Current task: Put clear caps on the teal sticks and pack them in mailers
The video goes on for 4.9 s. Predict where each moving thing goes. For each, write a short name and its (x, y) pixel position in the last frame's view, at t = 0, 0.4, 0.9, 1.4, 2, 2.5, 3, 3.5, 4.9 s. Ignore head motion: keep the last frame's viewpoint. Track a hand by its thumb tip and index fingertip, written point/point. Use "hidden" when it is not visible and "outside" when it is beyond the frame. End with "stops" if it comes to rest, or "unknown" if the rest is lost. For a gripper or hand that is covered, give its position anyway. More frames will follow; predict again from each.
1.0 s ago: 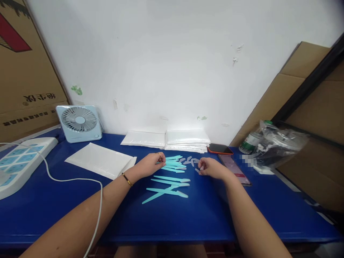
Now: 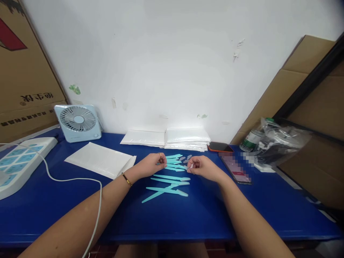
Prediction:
right hand: (189, 171)/(190, 170) (188, 172)/(190, 170) (188, 167)/(187, 166) (191, 164)/(190, 166) (187, 167)/(187, 169) (186, 167)/(186, 167) (192, 168)/(193, 168) (196, 165)/(195, 167) (189, 168)/(188, 167)

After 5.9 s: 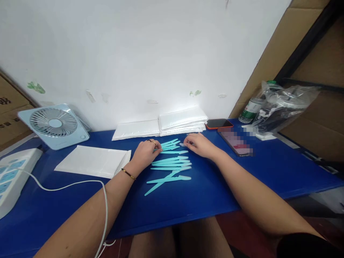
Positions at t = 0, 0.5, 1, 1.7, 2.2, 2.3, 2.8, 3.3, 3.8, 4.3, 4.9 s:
left hand: (161, 150)/(159, 150) (169, 157)/(166, 158) (163, 152)/(161, 153) (164, 152)/(161, 155) (166, 153)/(164, 155) (168, 155)/(166, 156) (160, 148)/(159, 149) (163, 147)/(163, 149) (165, 149)/(165, 150) (161, 149)/(162, 148) (168, 153)/(170, 147)
right hand: (185, 144)/(185, 146) (186, 151)/(184, 153) (192, 148)/(192, 148) (192, 154)/(193, 153) (184, 153)/(182, 151) (182, 155)/(181, 154) (200, 144)/(197, 144) (185, 145)/(184, 147) (192, 138)/(189, 138) (189, 143)/(187, 144) (190, 145)/(188, 145)

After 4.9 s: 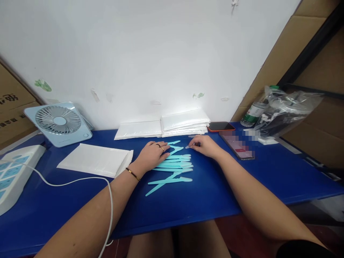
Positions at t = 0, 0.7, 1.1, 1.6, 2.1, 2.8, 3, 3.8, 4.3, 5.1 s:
bunch of teal sticks: (174, 163) (174, 163) (174, 163) (174, 163) (177, 164) (178, 207) (181, 211) outside (188, 205) (192, 190)
white padded mailer: (97, 160) (97, 160) (97, 160) (97, 160) (97, 160) (97, 160) (97, 160) (97, 160) (97, 160) (107, 160)
left hand: (169, 154)/(171, 148) (175, 157)/(175, 147) (172, 155)/(169, 145) (174, 158)/(172, 146) (175, 165)/(171, 144) (167, 194)/(168, 185) (171, 196)/(171, 187) unknown
right hand: (192, 147)/(189, 147) (189, 143)/(185, 142) (194, 140)/(193, 141) (189, 143)/(187, 143) (182, 147)/(180, 141) (182, 193)/(177, 185) (184, 197)/(180, 188) (184, 201)/(175, 171) (192, 183)/(188, 177) (192, 176)/(195, 173)

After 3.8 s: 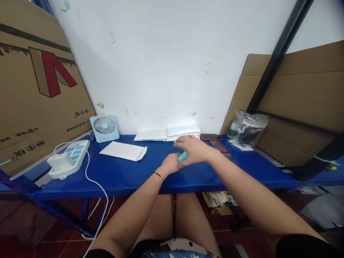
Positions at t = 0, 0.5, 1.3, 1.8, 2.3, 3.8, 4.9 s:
bunch of teal sticks: (182, 157) (180, 160) (183, 157) (192, 155) (184, 158) (182, 166) (173, 166)
white padded mailer: (124, 151) (124, 151) (131, 151) (158, 156) (161, 155) (160, 155) (164, 153)
right hand: (178, 162)/(175, 150) (185, 164)/(183, 162) (185, 160)/(188, 161) (196, 159)/(198, 158) (189, 155)/(188, 156) (188, 165)/(186, 155) (178, 175)/(173, 168)

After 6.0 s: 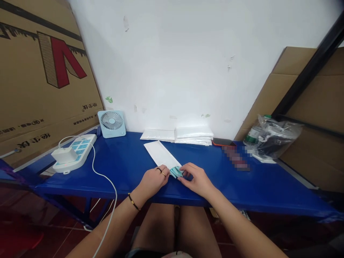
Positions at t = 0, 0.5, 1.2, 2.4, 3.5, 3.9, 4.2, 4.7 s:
bunch of teal sticks: (176, 173) (174, 176) (172, 173) (173, 172) (178, 183) (181, 185) (179, 182) hidden
white padded mailer: (162, 157) (162, 157) (159, 158) (159, 157) (175, 163) stops
left hand: (168, 174)/(168, 174) (168, 181)/(168, 181) (169, 186)/(170, 183) (168, 180)/(169, 180) (171, 189)/(169, 189) stops
right hand: (180, 178)/(178, 173) (177, 177)/(176, 175) (179, 178)/(178, 180) (180, 175)/(177, 176) (175, 191)/(172, 171) (177, 180)/(173, 170) (181, 186)/(176, 172) (181, 179)/(178, 170)

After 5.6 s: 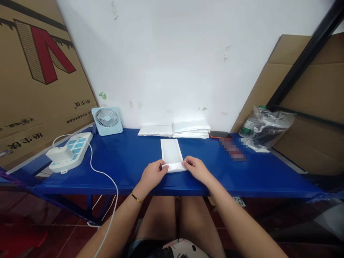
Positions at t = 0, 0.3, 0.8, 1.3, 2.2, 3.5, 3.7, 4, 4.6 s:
white padded mailer: (172, 155) (172, 155) (171, 155) (170, 154) (152, 126) stops
white padded mailer: (190, 125) (190, 125) (190, 125) (190, 125) (190, 125) (176, 145) (175, 142) (177, 138) (174, 137)
left hand: (167, 166)/(165, 170) (167, 170)/(166, 168) (171, 173)/(174, 174) (173, 170)/(173, 171) (162, 181)/(167, 179) (173, 131)/(160, 126) (173, 126)/(163, 121) (177, 120)/(168, 116) (169, 119)/(163, 115)
right hand: (184, 163)/(185, 167) (185, 168)/(185, 171) (184, 170)/(182, 170) (178, 172)/(179, 171) (169, 124)/(171, 121) (197, 167)/(194, 143) (196, 169)/(193, 143) (192, 168)/(190, 140) (189, 154)/(187, 148)

